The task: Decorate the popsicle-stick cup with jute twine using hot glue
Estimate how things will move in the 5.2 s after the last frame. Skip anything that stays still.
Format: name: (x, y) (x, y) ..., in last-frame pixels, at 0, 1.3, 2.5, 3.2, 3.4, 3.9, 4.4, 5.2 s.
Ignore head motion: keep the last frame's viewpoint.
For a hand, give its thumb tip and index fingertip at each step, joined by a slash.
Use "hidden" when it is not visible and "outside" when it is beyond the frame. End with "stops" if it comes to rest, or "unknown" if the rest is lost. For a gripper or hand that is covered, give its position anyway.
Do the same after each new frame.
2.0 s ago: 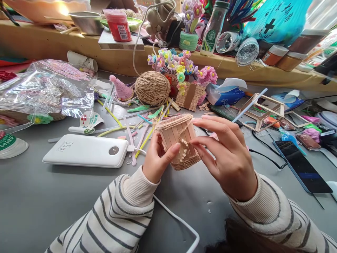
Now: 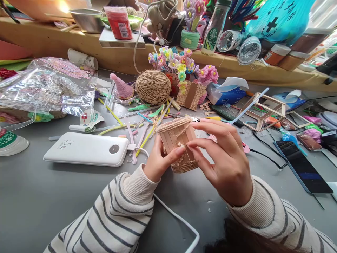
popsicle-stick cup with jute twine: (179, 143) (178, 144) (180, 143) (157, 127) (154, 126) (125, 115) (74, 108) (94, 111)
left hand: (184, 146)/(176, 127) (184, 147)/(176, 125) (183, 145)/(173, 126) (149, 122)/(155, 114) (145, 120)/(152, 112) (94, 105)/(126, 95) (7, 101)/(78, 85) (53, 105)/(90, 92)
right hand: (194, 146)/(190, 144) (199, 145)/(194, 143) (206, 138)/(203, 136) (248, 143)/(241, 140) (252, 167)/(248, 167) (247, 172)/(245, 178) (204, 176)/(198, 175) (154, 162)/(155, 147)

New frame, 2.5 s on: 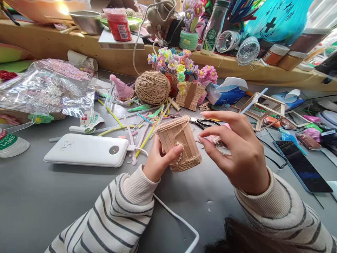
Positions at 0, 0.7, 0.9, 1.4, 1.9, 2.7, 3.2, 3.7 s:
popsicle-stick cup with jute twine: (179, 143) (156, 128) (153, 126) (125, 116) (73, 110) (94, 112) (135, 120) (148, 138)
left hand: (182, 145)/(172, 126) (148, 123)/(154, 115) (144, 121)/(151, 113) (93, 107)/(125, 97) (8, 103)/(77, 87) (53, 107)/(90, 94) (119, 113)/(136, 107) (163, 151)/(146, 125)
right hand: (205, 138)/(202, 136) (247, 143)/(240, 140) (251, 166)/(247, 167) (247, 172)/(244, 178) (204, 176)/(198, 175) (154, 162)/(155, 148) (233, 147)/(229, 139) (230, 144)/(233, 136)

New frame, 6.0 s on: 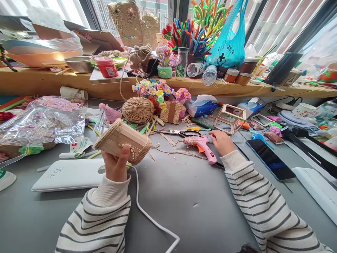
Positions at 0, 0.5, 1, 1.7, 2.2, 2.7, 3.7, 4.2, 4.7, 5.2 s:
popsicle-stick cup with jute twine: (123, 141) (124, 142) (125, 142) (142, 143) (158, 154) (161, 156) stops
small metal scissors: hidden hidden hidden (201, 145) (187, 176) (180, 179) (179, 180) (179, 180) (178, 178) (180, 181)
left hand: (128, 145)/(113, 136) (127, 145)/(115, 136) (127, 144)/(116, 136) (139, 143)/(140, 137) (157, 156)/(153, 143) (164, 159)/(157, 143) (168, 161)/(157, 143) (168, 161)/(158, 143) (168, 161)/(158, 143) (165, 159)/(156, 141)
right hand: (212, 136)/(208, 135) (211, 137)/(206, 137) (210, 138)/(208, 139) (198, 148)/(202, 155) (195, 188)/(187, 197) (179, 192)/(185, 195) (172, 194)/(186, 192) (172, 191)/(186, 190) (173, 186)/(187, 189) (174, 197)/(188, 192)

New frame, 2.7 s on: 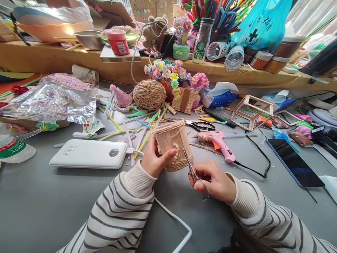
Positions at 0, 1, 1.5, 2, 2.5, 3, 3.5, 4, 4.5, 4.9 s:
right hand: (194, 186)/(196, 188) (184, 187)/(198, 185) (184, 183)/(198, 183) (184, 178)/(199, 182) (186, 190)/(200, 186) (192, 186)/(195, 187) (192, 185)/(195, 189) (191, 185)/(195, 189) (185, 187)/(198, 186) (187, 187)/(204, 184)

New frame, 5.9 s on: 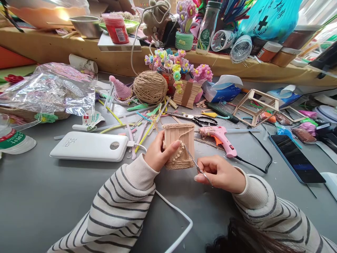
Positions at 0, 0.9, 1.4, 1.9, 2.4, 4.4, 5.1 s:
popsicle-stick cup with jute twine: (179, 145) (178, 145) (166, 132) (166, 131) hidden (169, 160) (175, 159)
small metal scissors: (197, 166) (199, 163) (213, 160) (210, 156) (191, 164) (192, 160) (192, 160)
left hand: (179, 140)/(175, 131) (179, 138)/(175, 131) (165, 132)/(160, 124) (172, 140)/(159, 123) unknown
right hand: (193, 182)/(208, 178) (195, 175)/(211, 175) (221, 169)/(223, 181) (219, 159)/(219, 175) (189, 168)/(196, 170) (176, 130)/(178, 133) (185, 129)/(183, 128)

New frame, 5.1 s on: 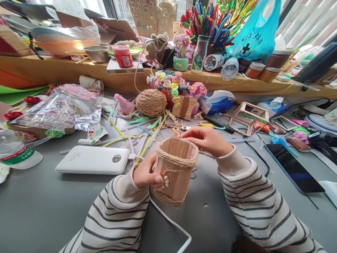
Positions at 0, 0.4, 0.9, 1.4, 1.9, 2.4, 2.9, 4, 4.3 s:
popsicle-stick cup with jute twine: (175, 171) (178, 174) (178, 175) (180, 178) (179, 155) stops
left hand: (164, 177)/(180, 160) (165, 194)/(184, 152) (164, 184)/(184, 149) (171, 188)/(188, 157) (181, 174)/(173, 138) (185, 169)/(176, 141) stops
right hand: (184, 141)/(182, 141) (188, 137)/(186, 135) (190, 133)/(191, 131) (192, 128)/(193, 128) (197, 125)/(196, 117) (193, 141)/(188, 138) (199, 136)/(194, 134) (196, 143)/(188, 139) (195, 136)/(187, 131)

